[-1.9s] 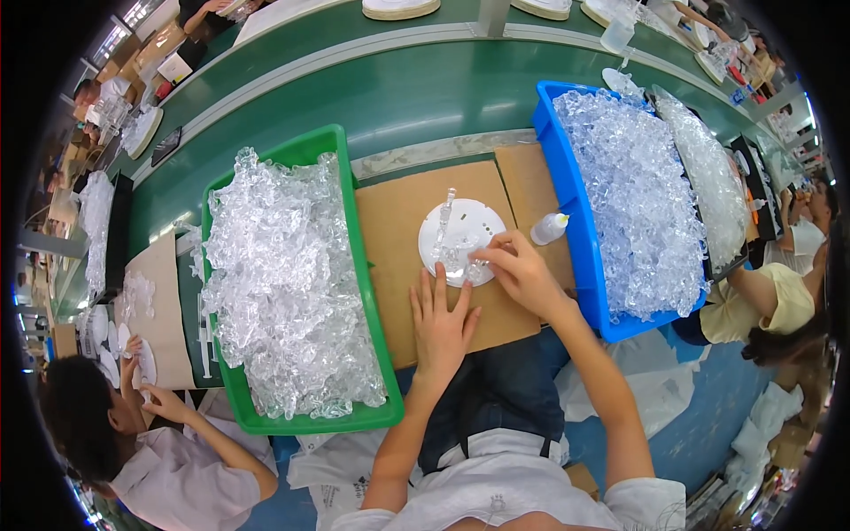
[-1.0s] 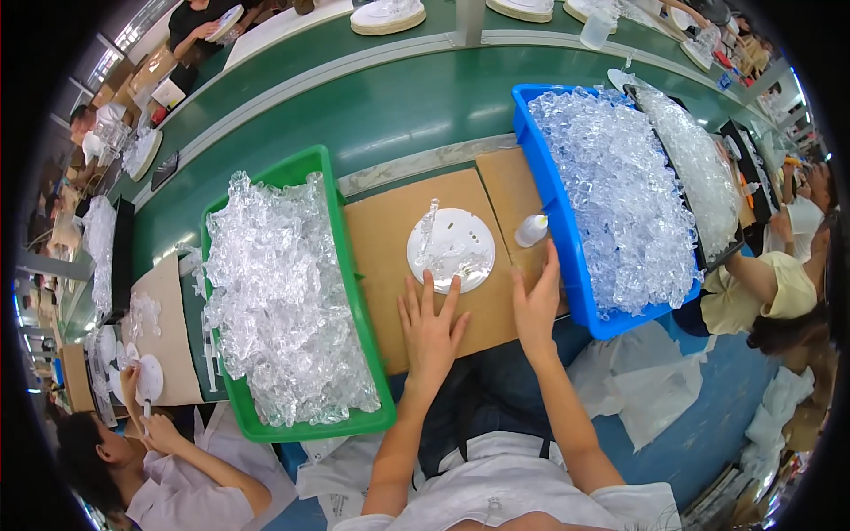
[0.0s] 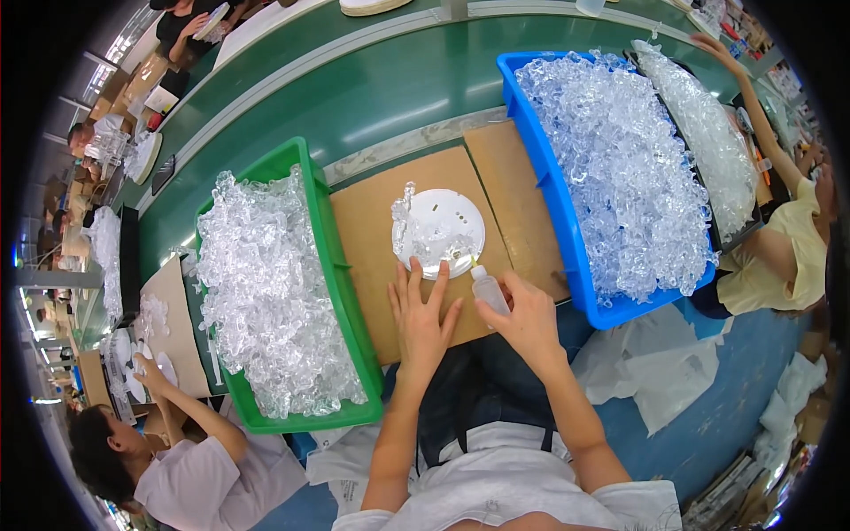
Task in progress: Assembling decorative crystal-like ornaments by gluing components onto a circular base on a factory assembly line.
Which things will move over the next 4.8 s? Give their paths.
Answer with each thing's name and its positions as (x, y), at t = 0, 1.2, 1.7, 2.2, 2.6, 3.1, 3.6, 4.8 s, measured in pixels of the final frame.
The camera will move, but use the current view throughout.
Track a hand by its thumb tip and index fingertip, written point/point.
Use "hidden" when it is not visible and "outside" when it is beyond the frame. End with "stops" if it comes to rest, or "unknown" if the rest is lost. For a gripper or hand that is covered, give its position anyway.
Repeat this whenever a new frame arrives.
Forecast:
white round base with crystal ornament: (438, 234) (450, 221) (448, 222) (448, 222) (450, 222) (452, 223) (458, 230) (457, 234)
small glue bottle with yellow tip: (489, 292) (503, 285) (503, 288) (498, 287) (493, 291) (497, 291) (511, 300) (518, 298)
left hand: (459, 301)/(445, 263) (477, 294)/(465, 264) (475, 284)/(472, 236) (463, 286)/(471, 239) (428, 283)/(426, 253) (445, 283)/(439, 253) (476, 293)/(465, 262) (474, 301)/(468, 276)
right hand: (480, 302)/(500, 290) (494, 292)/(510, 277) (493, 298)/(509, 283) (490, 297)/(507, 284) (486, 300)/(499, 281) (490, 300)/(504, 285) (504, 307)/(517, 295) (513, 306)/(524, 293)

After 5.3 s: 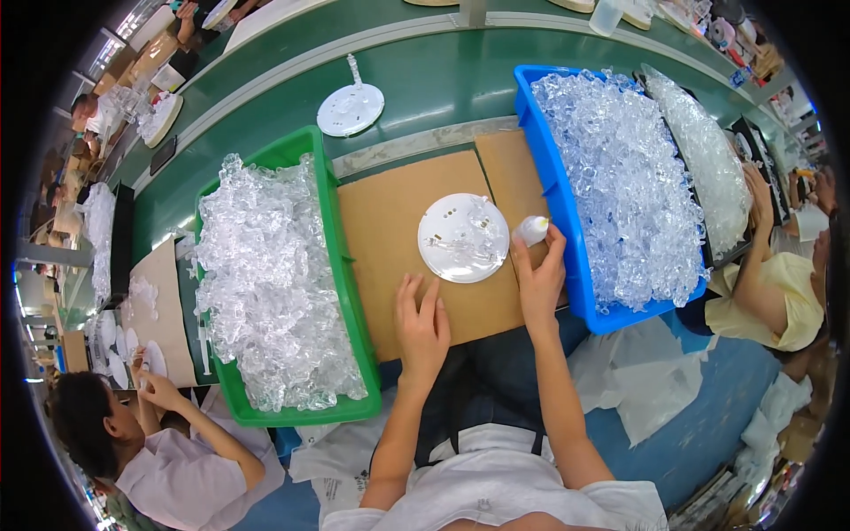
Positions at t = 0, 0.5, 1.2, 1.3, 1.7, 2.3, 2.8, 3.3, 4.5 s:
white round base with crystal ornament: (464, 238) (465, 238) (351, 89) (562, 50) stops
white round base with crystal ornament: (351, 109) (351, 109) (351, 109) (351, 109) (409, 81) (429, 250) stops
clear crystal figurine: hidden hidden hidden hidden hidden (310, 165) (347, 204) (439, 265) (431, 253)
left hand: (438, 303)/(435, 280) (441, 303)/(438, 284) (455, 310)/(451, 289) (452, 312)/(447, 292) (450, 307)/(445, 287) (446, 266)/(424, 235) (467, 307)/(447, 280) (443, 291)/(419, 264) (448, 308)/(427, 274)
right hand: (517, 241)/(545, 223) (474, 260)/(470, 217) (332, 72)/(332, 56) (342, 74)/(340, 48) (470, 57)/(475, 52) (320, 156)/(303, 153) (375, 189)/(354, 182) (438, 283)/(431, 255) (430, 260)/(434, 239)

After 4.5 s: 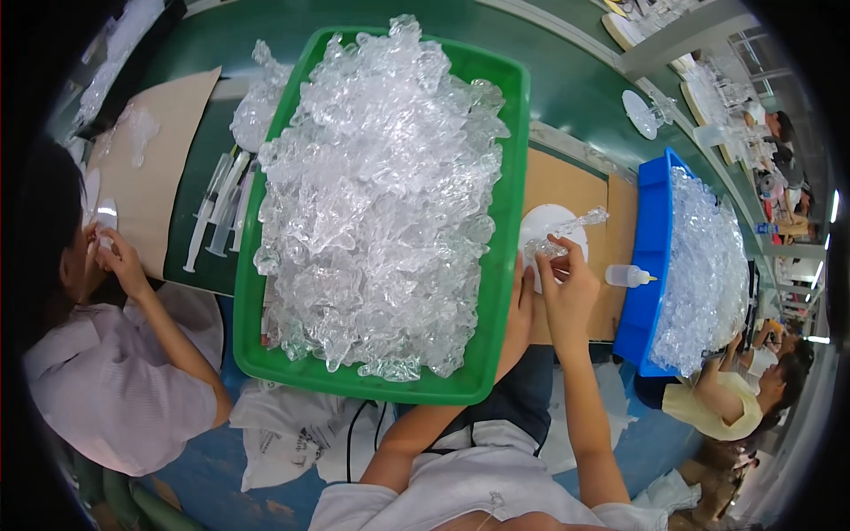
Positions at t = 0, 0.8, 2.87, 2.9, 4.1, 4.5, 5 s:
small clear crystal piece: hidden hidden (688, 282) (689, 276) (535, 278) (540, 281) (536, 272)
left hand: (524, 304)/(524, 266) (512, 302)/(502, 264) (694, 306)/(704, 300) (695, 300)/(705, 293) (507, 304)/(515, 273) (508, 305)/(517, 274) (514, 307)/(529, 275)
right hand: (541, 256)/(553, 240) (691, 271)/(696, 254) (661, 357)/(691, 349) (664, 359)/(693, 351) (542, 282)/(549, 272) stops

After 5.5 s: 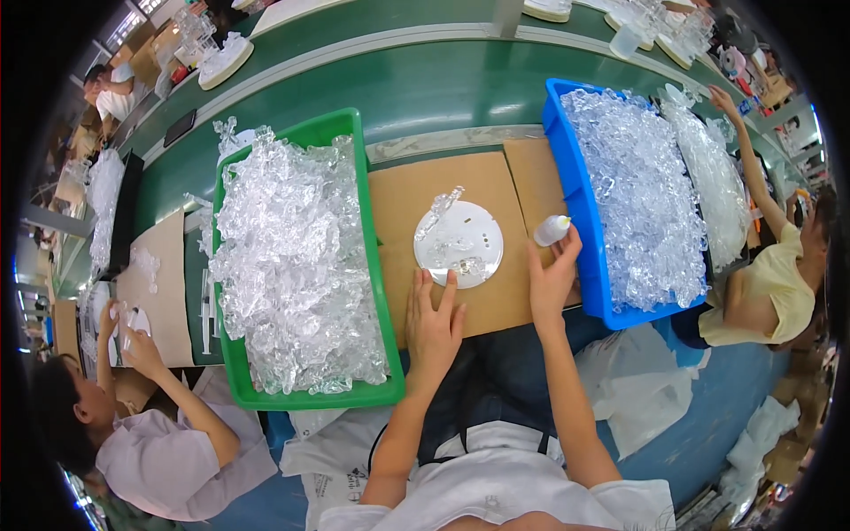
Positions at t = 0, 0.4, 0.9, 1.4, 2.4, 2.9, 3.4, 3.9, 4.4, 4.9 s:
small glue bottle with yellow tip: (551, 231) (528, 300) (533, 305) (529, 304) (522, 290) (514, 303) (537, 298) (528, 303) (520, 308) (513, 308)
white round base with crystal ornament: (458, 244) (469, 235) (468, 234) (468, 234) (468, 234) (468, 234) (483, 235) stops
left hand: (462, 307)/(455, 274) (481, 295)/(467, 262) (474, 266)/(469, 241) (472, 264)/(468, 244) (476, 270)/(474, 247) (447, 294)/(445, 268) (480, 298)/(481, 274) (484, 294)/(498, 249) (453, 292)/(454, 256) (463, 281)/(457, 254)
right hand: (532, 245)/(566, 225) (516, 307)/(544, 282) (515, 319)/(539, 297) (514, 315)/(532, 294) (512, 298)/(524, 282) (503, 312)/(516, 291) (528, 305)/(540, 287) (520, 310)/(534, 292) (512, 316)/(525, 297) (506, 315)/(519, 296)

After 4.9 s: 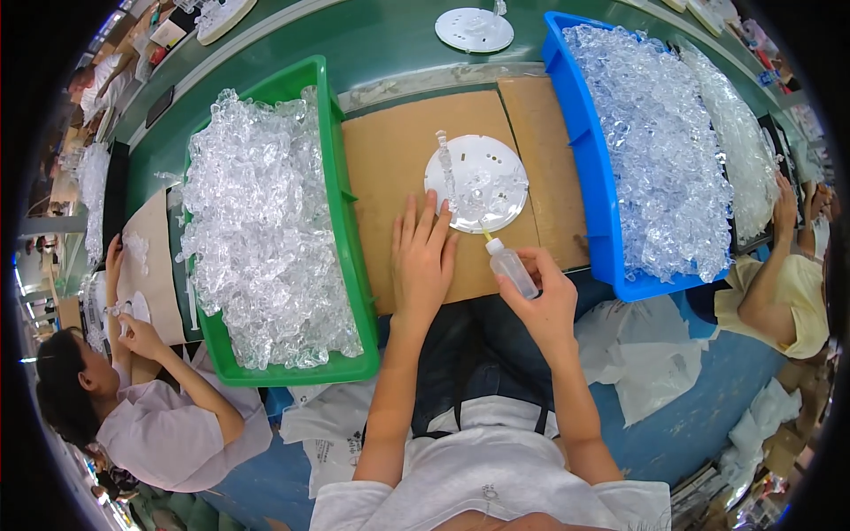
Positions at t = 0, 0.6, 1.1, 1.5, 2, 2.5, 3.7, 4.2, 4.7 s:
small glue bottle with yellow tip: (511, 268) (518, 276) (514, 282) (506, 276) (514, 282) (546, 189) stops
white round base with crystal ornament: (475, 183) (473, 190) (472, 193) (472, 193) (468, 195) (469, 193) outside outside outside
white round base with crystal ornament: (474, 29) (474, 29) (474, 29) (474, 29) (474, 29) (474, 29) (474, 29) (656, 59) outside
left hand: (454, 236)/(447, 206) (471, 243)/(458, 229) (477, 248)/(461, 227) (473, 249)/(461, 228) (472, 250)/(461, 229) (469, 253)/(469, 232) (449, 279)/(450, 256) (461, 308)/(454, 286) (454, 279)/(452, 258)
right hand: (502, 276)/(518, 253) (509, 285)/(524, 265) (507, 289)/(523, 269) (497, 286)/(513, 265) (508, 290)/(526, 271) (532, 200)/(560, 180) (433, 19)/(437, 8) (689, 50)/(693, 50) outside

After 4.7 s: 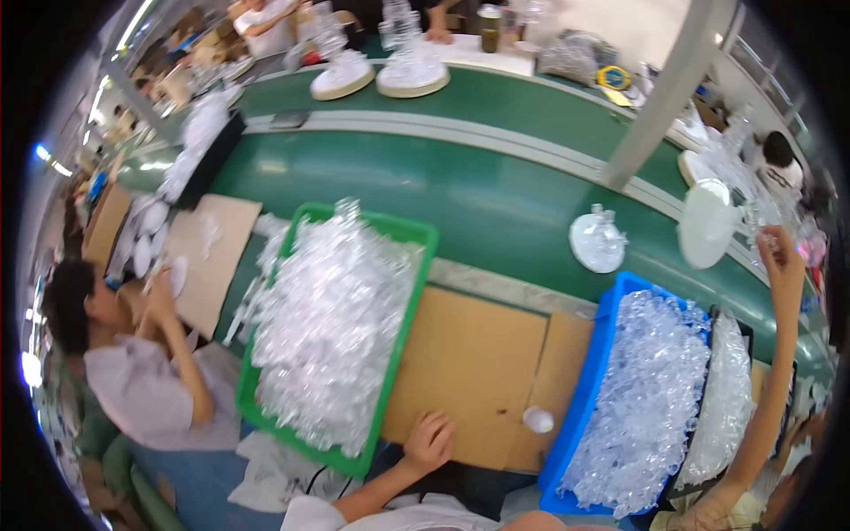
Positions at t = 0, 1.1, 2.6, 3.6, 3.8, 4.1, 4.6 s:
white round base with crystal ornament: (708, 223) (455, 379) stops
clear crystal figurine: hidden (388, 287) (469, 378) (467, 379) (471, 376) (482, 381) (486, 385)
left hand: (444, 433)/(449, 422) (459, 445)/(457, 411) (484, 436)/(474, 405) (481, 439)/(475, 412) (479, 439)/(475, 411) (484, 443)/(479, 411) (489, 447)/(484, 417)
right hand: (753, 237)/(754, 228) (392, 306)/(391, 280) (462, 382)/(477, 371) (463, 381)/(478, 374) (463, 378)/(480, 371) (477, 384)/(495, 372) (479, 390)/(499, 382)

